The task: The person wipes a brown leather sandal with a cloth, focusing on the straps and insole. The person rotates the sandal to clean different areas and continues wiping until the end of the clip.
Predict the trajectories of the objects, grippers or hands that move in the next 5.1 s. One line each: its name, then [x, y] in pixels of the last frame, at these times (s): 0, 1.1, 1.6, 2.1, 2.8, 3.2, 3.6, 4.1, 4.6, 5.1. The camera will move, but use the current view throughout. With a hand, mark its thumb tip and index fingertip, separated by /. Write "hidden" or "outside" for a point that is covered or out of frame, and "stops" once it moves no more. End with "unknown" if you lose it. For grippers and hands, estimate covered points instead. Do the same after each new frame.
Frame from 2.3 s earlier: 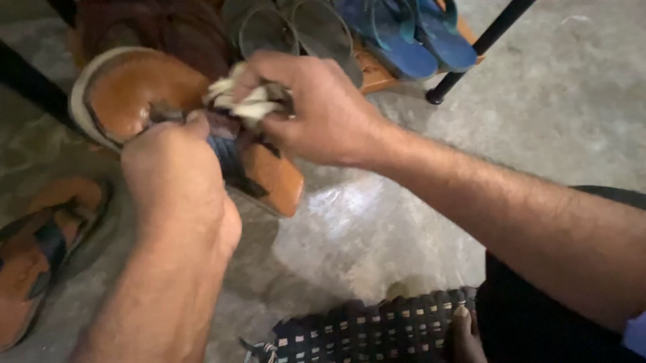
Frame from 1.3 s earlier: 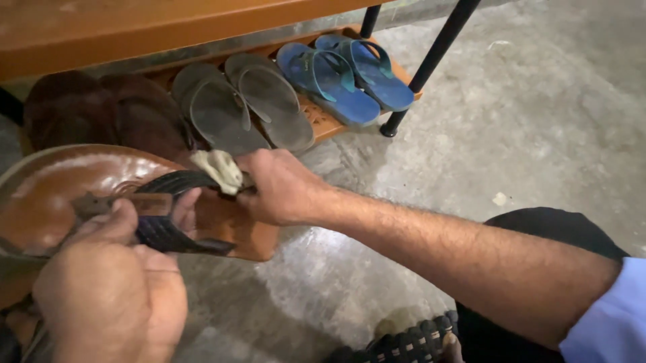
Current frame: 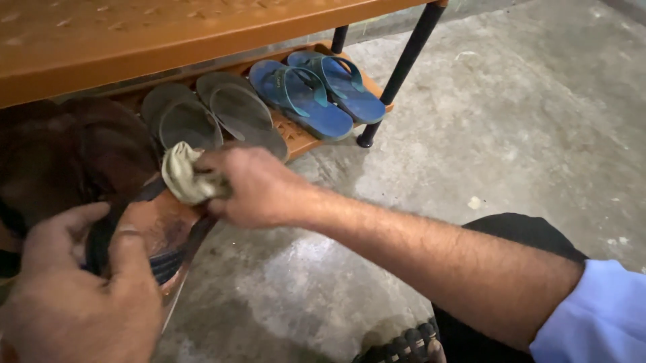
brown leather sandal with black straps: [136, 247] [146, 232] [134, 246] [123, 249] [104, 239] [109, 230] [124, 243] [143, 242] [171, 205] [165, 225]
cream wiping cloth: [190, 175] [220, 177] [212, 167] [181, 177] [226, 199] [223, 170] [176, 208] [216, 259] [197, 212] [192, 212]
left hand: [126, 232]/[89, 216] [155, 235]/[113, 212] [125, 231]/[126, 214] [132, 233]/[129, 215] [106, 232]/[95, 218] [118, 238]/[87, 216] [144, 226]/[128, 228] [166, 205]/[144, 221] [120, 232]/[65, 210] [93, 216]/[61, 243]
right hand: [209, 203]/[200, 172] [227, 180]/[218, 149] [225, 163]/[201, 141] [196, 210]/[158, 183] [228, 186]/[229, 186] [225, 158]/[239, 148] [190, 227]/[175, 191] [178, 214]/[178, 219] [207, 178]/[201, 179] [211, 181]/[204, 184]

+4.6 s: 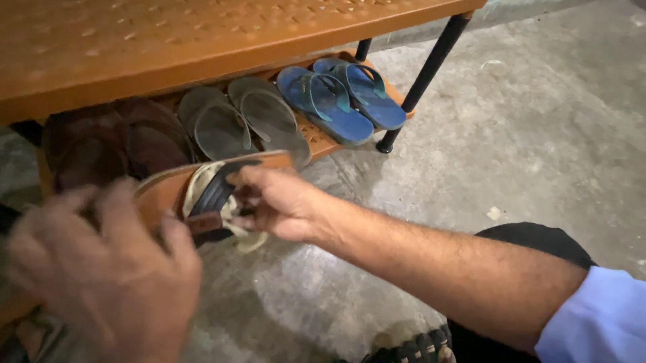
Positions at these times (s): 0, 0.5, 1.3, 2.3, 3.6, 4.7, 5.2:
brown leather sandal with black straps: [202, 200] [196, 217] [198, 219] [205, 216] [211, 261] [221, 255] [182, 200]
cream wiping cloth: [224, 207] [220, 206] [212, 226] [213, 221] [194, 237] [238, 215] [225, 206]
left hand: [160, 219]/[118, 197] [137, 205]/[108, 227] [137, 200]/[149, 237] [154, 200]/[153, 233] [181, 189]/[160, 235] [165, 201]/[152, 247] [97, 202]/[73, 221]
right hand: [234, 176]/[229, 177] [238, 179]/[232, 181] [248, 217]/[213, 182] [238, 209]/[231, 206] [223, 236]/[205, 237] [268, 265]/[232, 241] [222, 205]/[217, 197]

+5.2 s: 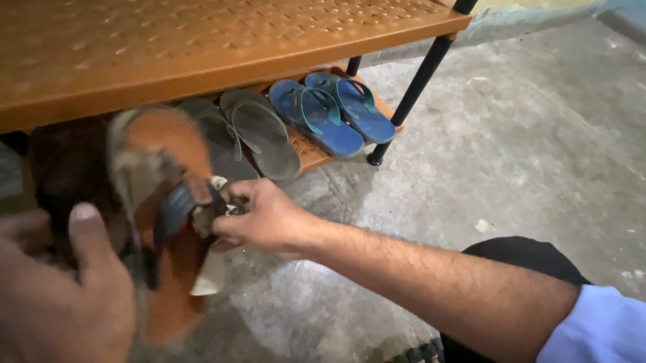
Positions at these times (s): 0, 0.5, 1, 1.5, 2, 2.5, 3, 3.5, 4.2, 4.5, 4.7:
brown leather sandal with black straps: [170, 222] [156, 222] [164, 248] [130, 242] [112, 246] [107, 244] [99, 239] [99, 231] [109, 226] [97, 235] [104, 231]
cream wiping cloth: [214, 227] [191, 239] [191, 273] [179, 268] [220, 210] [232, 186] [187, 204] [181, 215] [200, 233] [190, 222] [200, 217]
left hand: [81, 226]/[55, 246] [157, 248]/[176, 268] [159, 229]/[160, 228] [139, 222]/[125, 224] [126, 246]/[134, 256] [130, 245]/[61, 274] [157, 232]/[59, 231] [157, 244]/[77, 238] [165, 224]/[84, 228] [153, 233]/[84, 226] [157, 234]/[88, 234]
right hand: [211, 226]/[206, 217] [209, 230]/[209, 227] [210, 276]/[215, 273] [203, 275]/[203, 255] [228, 225]/[218, 213] [242, 191]/[229, 157] [213, 222]/[195, 216] [199, 231]/[187, 214] [208, 214]/[178, 204] [202, 217]/[171, 184] [208, 213]/[185, 187]

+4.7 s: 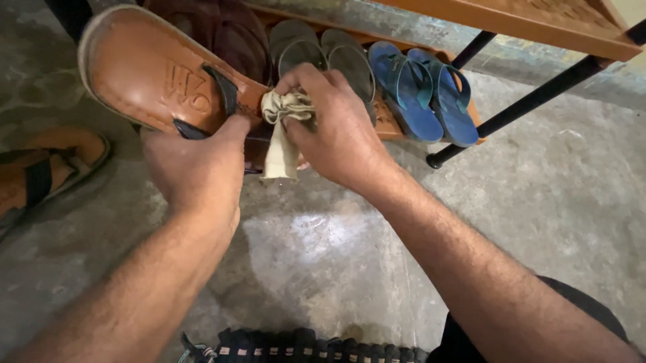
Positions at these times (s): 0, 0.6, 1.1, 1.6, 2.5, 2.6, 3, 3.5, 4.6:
brown leather sandal with black straps: [202, 93] [217, 97] [225, 92] [219, 93] [220, 84] [217, 84] [207, 62] [190, 45] [197, 47]
cream wiping cloth: [284, 123] [295, 125] [290, 122] [281, 115] [293, 122] [289, 118] [296, 85] [292, 72] [270, 45]
left hand: [242, 119]/[187, 91] [254, 115]/[194, 92] [261, 116]/[199, 90] [260, 119]/[195, 98] [253, 112]/[198, 92] [253, 110]/[193, 89] [247, 91]/[184, 66] [238, 77]/[175, 51] [246, 80]/[172, 55]
right hand: [291, 123]/[285, 88] [301, 119]/[292, 99] [299, 114]/[289, 94] [290, 118]/[279, 98] [297, 127]/[295, 106] [294, 116]/[291, 101] [300, 95]/[295, 72] [302, 78]/[292, 49] [288, 71]/[276, 41]

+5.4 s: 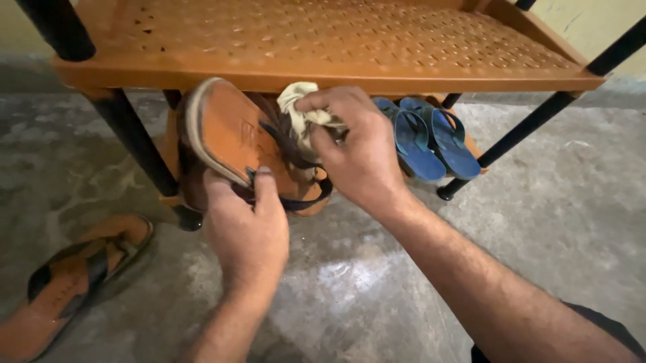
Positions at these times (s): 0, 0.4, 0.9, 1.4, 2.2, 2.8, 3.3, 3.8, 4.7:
brown leather sandal with black straps: [257, 149] [255, 173] [255, 171] [258, 167] [256, 171] [260, 179] [258, 179] [263, 176] [273, 187]
cream wiping cloth: [305, 116] [233, 120] [237, 130] [259, 151] [262, 146] [250, 138] [260, 161] [280, 165] [270, 151]
left hand: [264, 169]/[239, 162] [296, 181]/[268, 159] [294, 184]/[272, 168] [286, 190]/[275, 191] [286, 190]/[273, 182] [297, 194]/[286, 192] [286, 190]/[273, 202] [283, 192]/[275, 202] [293, 196]/[277, 187]
right hand: [318, 127]/[303, 104] [269, 154]/[256, 130] [274, 170]/[255, 151] [285, 178]/[268, 164] [281, 174]/[263, 156] [272, 174]/[251, 156] [287, 181]/[260, 174] [287, 177]/[270, 172] [283, 170]/[263, 152]

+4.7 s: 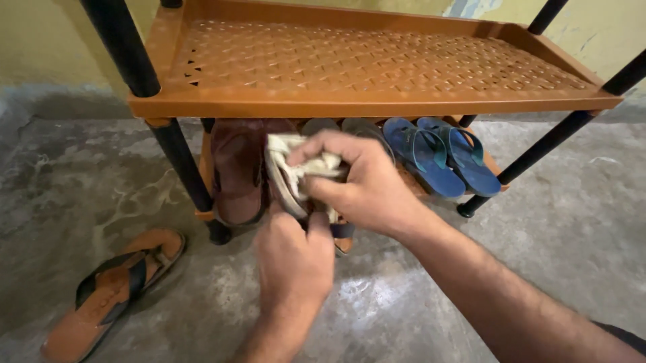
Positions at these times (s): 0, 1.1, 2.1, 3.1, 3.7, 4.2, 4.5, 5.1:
brown leather sandal with black straps: [303, 200] [295, 193] [298, 191] [300, 188] [295, 193] [271, 191] stops
cream wiping cloth: [303, 166] [320, 196] [321, 195] [328, 210] [297, 174] [360, 164] [336, 176] [326, 186]
left hand: [322, 208]/[306, 199] [307, 204]/[296, 217] [312, 206]/[304, 214] [305, 208]/[297, 218] [306, 204]/[293, 211] [258, 193]/[268, 199] [258, 206]/[265, 207] [258, 200]/[267, 203]
right hand: [314, 184]/[296, 168] [326, 203]/[297, 185] [324, 206]/[314, 186] [332, 222]/[321, 199] [314, 199]/[303, 182] [376, 168]/[374, 155] [340, 190]/[333, 177] [322, 209]/[315, 192]

